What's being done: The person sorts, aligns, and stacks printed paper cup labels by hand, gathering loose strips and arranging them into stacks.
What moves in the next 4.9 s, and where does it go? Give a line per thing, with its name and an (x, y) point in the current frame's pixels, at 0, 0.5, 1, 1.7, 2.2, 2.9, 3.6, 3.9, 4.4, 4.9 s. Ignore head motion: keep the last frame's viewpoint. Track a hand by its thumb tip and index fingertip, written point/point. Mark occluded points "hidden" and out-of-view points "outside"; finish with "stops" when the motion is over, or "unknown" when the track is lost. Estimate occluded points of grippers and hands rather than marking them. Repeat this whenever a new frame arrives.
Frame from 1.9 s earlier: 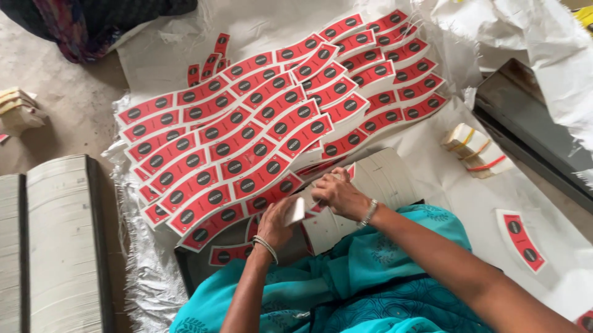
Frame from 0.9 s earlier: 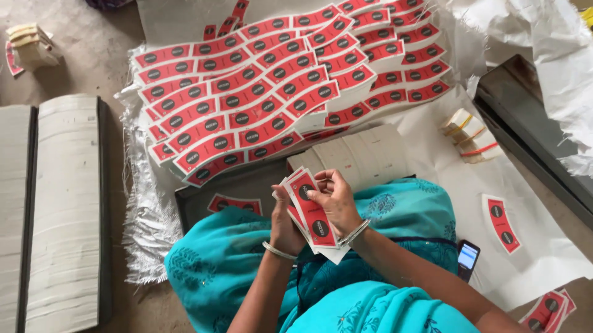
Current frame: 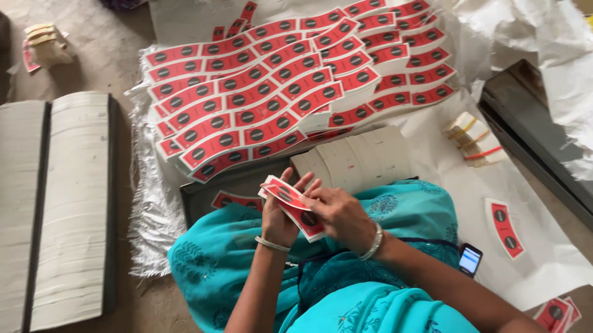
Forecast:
small stack of red cup labels: (295, 207) (299, 234) (300, 236) (344, 211) (361, 200) (357, 197) (369, 199) (356, 198) (322, 186) (323, 222)
single red cup label: (237, 202) (237, 202) (237, 202) (249, 207) (241, 206) (254, 210) (257, 197) (264, 198) (315, 193) hidden
left hand: (270, 183)/(293, 171) (266, 197)/(318, 193) (296, 209)/(316, 206) (248, 190)/(245, 183) (252, 207)/(247, 198) (246, 199)/(246, 194) (255, 201)/(247, 181) (260, 204)/(252, 190) (305, 166)/(311, 173) (319, 192)/(327, 186)
right hand: (314, 215)/(302, 200) (322, 224)/(301, 222) (321, 186)/(311, 180) (348, 203)/(343, 200) (367, 195)/(364, 192) (364, 191)/(360, 189) (377, 194)/(374, 189) (363, 192)/(359, 190) (323, 178)/(324, 177) (345, 149)/(347, 148)

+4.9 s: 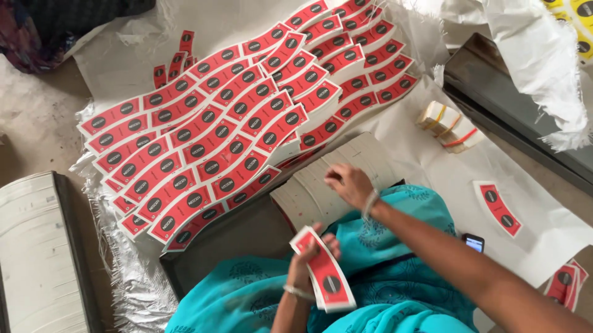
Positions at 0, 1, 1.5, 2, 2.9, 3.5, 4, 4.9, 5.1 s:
small stack of red cup labels: (323, 269) (301, 239) (326, 271) (330, 290) (270, 266) (257, 238) (270, 215) hidden hidden
short strip of red cup labels: hidden (332, 204) (334, 247) hidden hidden hidden hidden hidden hidden
sheet of red cup label strips: (211, 153) (211, 153) (211, 153) (211, 153) (211, 153) (211, 153) (211, 153) (226, 165) (249, 167)
left hand: (311, 239)/(318, 225) (281, 219)/(294, 205) (297, 232)/(320, 224) (319, 255)/(321, 239) (244, 236)/(242, 223) (249, 256)/(245, 259) (263, 225)/(266, 229) (191, 247)/(195, 243) (222, 241)/(224, 238)
right hand: (327, 181)/(329, 179) (334, 201)/(334, 200) (334, 230)/(339, 232) (330, 235)/(320, 223) (297, 262)/(282, 271) (267, 222)/(269, 207) (276, 225)/(279, 220) (272, 179)/(273, 172) (308, 161)/(295, 157)

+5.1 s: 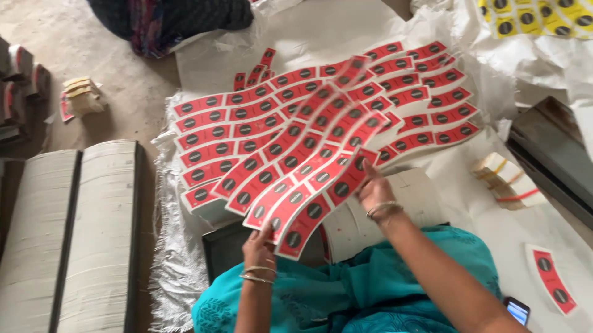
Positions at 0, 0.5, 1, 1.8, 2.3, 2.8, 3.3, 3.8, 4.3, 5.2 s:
sheet of red cup label strips: (306, 162) (314, 184) (315, 180) (289, 151) (279, 156) (279, 156) (279, 156) (279, 156) (288, 157) (300, 168)
handful of red cup labels: hidden hidden (376, 189) (342, 160) (377, 177) (365, 274) (315, 241) (246, 206) (234, 216) (248, 206)
left hand: (264, 224)/(265, 222) (287, 234)/(291, 237) (284, 187)/(284, 192) (305, 158)/(312, 141) (373, 201)/(370, 200) (342, 236)/(359, 243) (305, 218)/(312, 208) (243, 200)/(236, 183) (250, 198)/(244, 201) (264, 192)/(258, 190)
right hand: (365, 166)/(351, 162) (362, 203)/(356, 197) (371, 190)/(364, 190) (341, 160)/(344, 162) (380, 181)/(377, 177) (363, 246)/(362, 237) (334, 243)/(329, 230) (329, 192)/(333, 190) (321, 179)/(320, 184) (348, 170)/(339, 172)

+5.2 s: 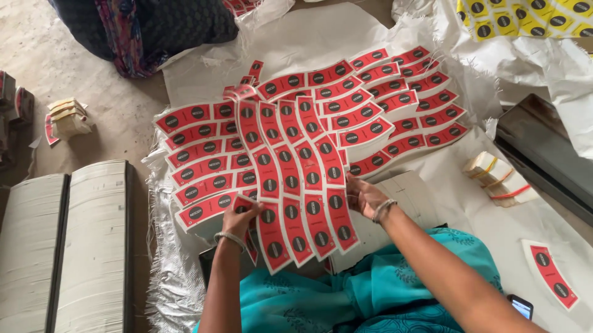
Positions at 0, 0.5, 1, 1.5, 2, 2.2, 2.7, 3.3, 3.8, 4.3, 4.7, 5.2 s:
sheet of red cup label strips: (296, 180) (299, 179) (332, 188) (324, 194) (358, 167) (365, 161) (359, 160) (366, 181) stops
handful of red cup labels: (246, 222) (245, 206) (215, 231) (266, 230) (250, 238) (222, 248) (229, 271) (271, 301) (312, 322) (310, 331) (306, 316) outside
long strip of red cup labels: hidden hidden (242, 201) (263, 179) (257, 201) (231, 209) (234, 217) (285, 264) (318, 266) (317, 264) (314, 264) (310, 257)
left hand: (262, 207)/(255, 205) (267, 197)/(258, 196) (227, 214)/(226, 209) (283, 208)/(278, 211) (264, 217)/(260, 216) (233, 223)/(232, 217) (237, 239)/(236, 226) (281, 268)/(283, 261) (317, 279)/(324, 281) (319, 292)/(324, 294) (302, 271)/(314, 275) (332, 314)/(345, 295)
right hand: (345, 181)/(336, 182) (332, 183)/(331, 181) (351, 184)/(350, 187) (349, 189)/(342, 193) (368, 177)/(367, 181) (376, 169)/(371, 170) (348, 178)/(339, 179) (330, 211)/(323, 212) (331, 254)/(326, 253) (307, 239)/(305, 238) (302, 252)/(303, 237) (304, 209)/(295, 217)

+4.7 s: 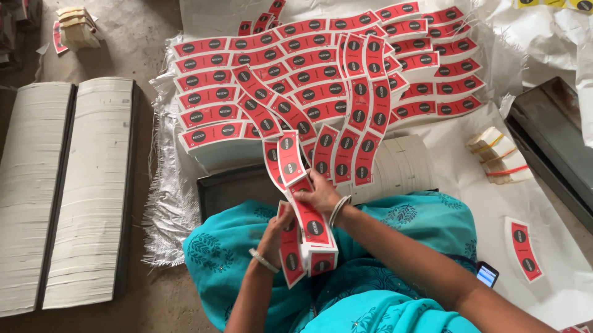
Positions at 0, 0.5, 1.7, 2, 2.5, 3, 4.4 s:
handful of red cup labels: (290, 246) (298, 262) (274, 272) (279, 260) (309, 260) (319, 198) (287, 187)
long strip of red cup labels: (304, 203) (301, 194) (327, 217) (337, 181) (403, 114) (348, 186) hidden
left hand: (292, 206)/(302, 214) (314, 239)/(329, 229) (310, 269)/(319, 271) (316, 237)/(327, 239) (345, 250)/(359, 255) (302, 180)/(321, 170) (272, 153)/(299, 146)
right hand: (294, 191)/(297, 179) (302, 151)/(293, 160) (354, 187)/(328, 182) (371, 159)/(370, 152) (447, 85)/(447, 87) (345, 201)/(356, 187) (393, 186)/(373, 174)

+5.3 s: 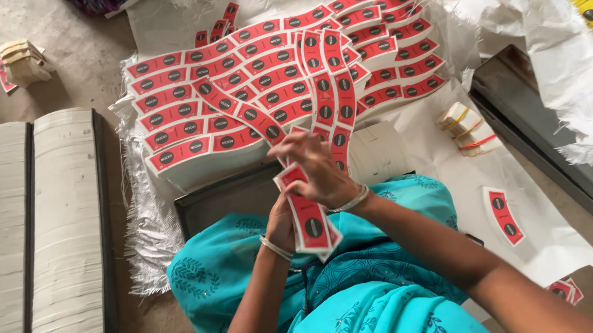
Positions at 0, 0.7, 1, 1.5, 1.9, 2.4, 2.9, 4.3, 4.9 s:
sheet of red cup label strips: (330, 97) (330, 97) (330, 97) (332, 106) (310, 145) (283, 165) (308, 150) (333, 165) (333, 165)
handful of red cup labels: (308, 211) (289, 207) (328, 248) (273, 182) (242, 194) (193, 202) (261, 199) (309, 241) (331, 200)
wavy strip of red cup labels: (245, 112) (245, 112) (245, 112) (246, 118) (200, 162) (164, 160) (229, 167) (297, 173) (362, 178)
left hand: (286, 181)/(308, 170) (254, 165)/(288, 156) (308, 214)/(339, 212) (286, 164)/(276, 167) (241, 179)/(237, 180) (191, 191)/(188, 172) (266, 184)/(260, 155) (317, 213)/(326, 192) (340, 185)/(334, 163)
right hand: (287, 190)/(277, 157) (350, 188)/(336, 179) (318, 215)/(301, 190) (330, 182)/(326, 176) (310, 163)/(306, 138) (300, 220)/(282, 202) (297, 203)/(290, 194) (327, 197)/(321, 184) (354, 198)/(351, 191)

